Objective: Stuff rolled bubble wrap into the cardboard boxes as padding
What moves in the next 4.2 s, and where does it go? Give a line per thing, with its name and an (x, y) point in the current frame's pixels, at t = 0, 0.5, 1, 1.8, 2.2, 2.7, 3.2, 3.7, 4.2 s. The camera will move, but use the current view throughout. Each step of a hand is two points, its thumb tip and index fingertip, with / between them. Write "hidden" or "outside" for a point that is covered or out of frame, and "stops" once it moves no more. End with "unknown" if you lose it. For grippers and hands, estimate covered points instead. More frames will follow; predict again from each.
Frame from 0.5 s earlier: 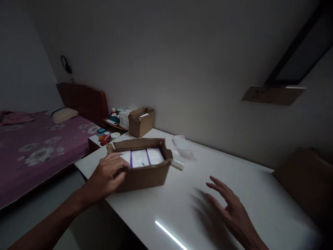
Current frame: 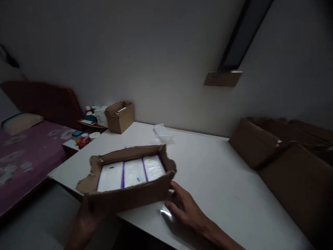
cardboard box with white and purple tissue packs: (130, 181) (106, 171) (130, 159) (160, 151) (161, 151) (147, 165) (147, 165) (164, 154) (176, 152)
rolled bubble wrap strip: (175, 146) (158, 145) (193, 182) (205, 208) (216, 157) (198, 138) (198, 138) (198, 138) hidden
flat bubble wrap sheet: (163, 133) (163, 133) (163, 133) (163, 133) (163, 133) (168, 135) (200, 134) (216, 193) (199, 206)
left hand: (106, 200)/(96, 190) (99, 189)/(88, 184) (121, 178)/(112, 170) (147, 184)/(143, 167) (151, 151)/(156, 145) unknown
right hand: (168, 203)/(163, 178) (161, 154)/(162, 146) (221, 205)/(213, 192) (199, 228)/(192, 208) (207, 162)/(206, 164) (170, 144)/(167, 138) (215, 141)/(207, 138) (230, 215)/(217, 208) (197, 214)/(186, 199)

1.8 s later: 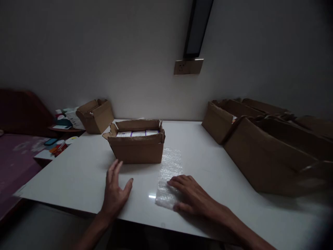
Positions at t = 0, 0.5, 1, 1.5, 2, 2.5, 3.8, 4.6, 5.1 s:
cardboard box with white and purple tissue packs: (137, 142) (138, 143) (126, 158) (126, 158) (142, 145) (152, 140) stops
rolled bubble wrap strip: (169, 183) (186, 138) (169, 124) (169, 124) (169, 124) hidden hidden hidden hidden
flat bubble wrap sheet: (141, 123) (141, 123) (147, 126) (169, 120) (186, 169) (168, 183) (167, 181) (159, 188) (162, 186)
left hand: (127, 176)/(121, 161) (125, 144)/(130, 138) unknown
right hand: (175, 201)/(169, 187) (183, 144)/(183, 146) (151, 135)/(148, 129) (184, 124)/(178, 122) (199, 184)/(190, 181) (170, 190)/(162, 180) (187, 172)/(188, 164) (177, 203)/(168, 189) (179, 183)/(179, 181)

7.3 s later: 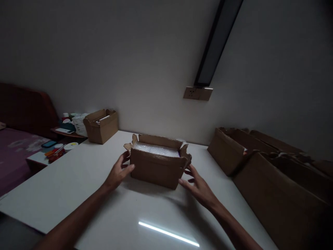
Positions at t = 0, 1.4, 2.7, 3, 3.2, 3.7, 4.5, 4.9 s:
cardboard box with white and purple tissue packs: (158, 162) (201, 187) (215, 149) stops
cardboard box with white product carton: (102, 126) (102, 126) (102, 126) (102, 126) (100, 124) (110, 136) (127, 183) (147, 154)
left hand: (132, 164)/(129, 152) (174, 180)/(171, 163) (206, 213)/(207, 202) (136, 173)/(139, 164) (113, 128)/(114, 119) (97, 139)/(102, 138) (110, 206)/(107, 187) (133, 173)/(129, 164)
right hand: (181, 177)/(183, 163) (234, 208)/(231, 194) (212, 184)/(211, 181) unknown

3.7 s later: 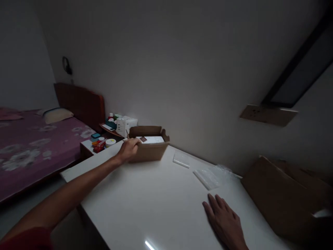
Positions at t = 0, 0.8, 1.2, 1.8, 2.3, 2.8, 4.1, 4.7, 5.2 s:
cardboard box with white product carton: (147, 144) (162, 203) (183, 174) (187, 173) (193, 172) (198, 177) stops
rolled bubble wrap strip: (209, 178) (209, 178) (209, 178) (220, 202) outside outside outside outside outside
left hand: (136, 144)/(141, 144) (140, 220)/(137, 195) (165, 191)/(160, 178) (163, 185)/(163, 177) (172, 181)/(167, 174) outside/(186, 210) outside outside outside
right hand: (205, 203)/(207, 195) outside/(193, 232) (218, 200)/(213, 190) (231, 217)/(225, 213) outside outside outside outside outside

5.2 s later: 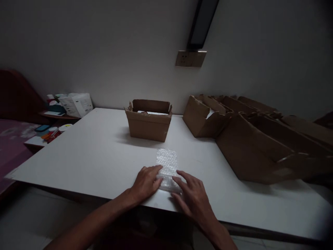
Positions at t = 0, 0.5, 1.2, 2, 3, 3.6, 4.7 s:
cardboard box with white product carton: (149, 121) (149, 121) (149, 121) (153, 121) (146, 144) (143, 145) (145, 144)
rolled bubble wrap strip: (166, 174) (163, 176) (167, 185) (173, 179) (130, 136) hidden hidden
left hand: (161, 180)/(164, 169) (154, 180)/(158, 170) (162, 183)/(161, 173) (140, 119)/(145, 119) (126, 160)/(133, 157) (125, 162)/(132, 158) (129, 159)/(124, 149)
right hand: (175, 191)/(172, 179) (173, 188)/(170, 177) (174, 186)/(175, 170) (180, 176)/(178, 173) (131, 126)/(132, 128) unknown

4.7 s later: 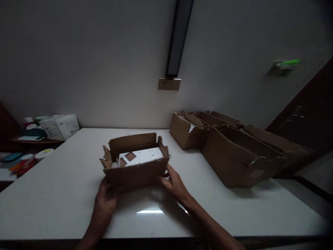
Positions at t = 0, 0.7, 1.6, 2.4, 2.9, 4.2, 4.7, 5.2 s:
cardboard box with white product carton: (136, 164) (202, 181) (213, 160) (214, 160) (217, 160) (214, 157) stops
left hand: (120, 183)/(114, 172) (169, 179)/(168, 168) (203, 187)/(199, 168) (200, 186)/(198, 169) (207, 189)/(199, 166) (213, 226)/(213, 205) (212, 230)/(212, 210) (211, 229)/(210, 209)
right hand: (160, 176)/(159, 163) (224, 219)/(227, 201) (223, 205)/(223, 191) (250, 189)/(248, 185) (290, 169)/(276, 170) (278, 189)/(273, 185) outside (255, 242)/(255, 241)

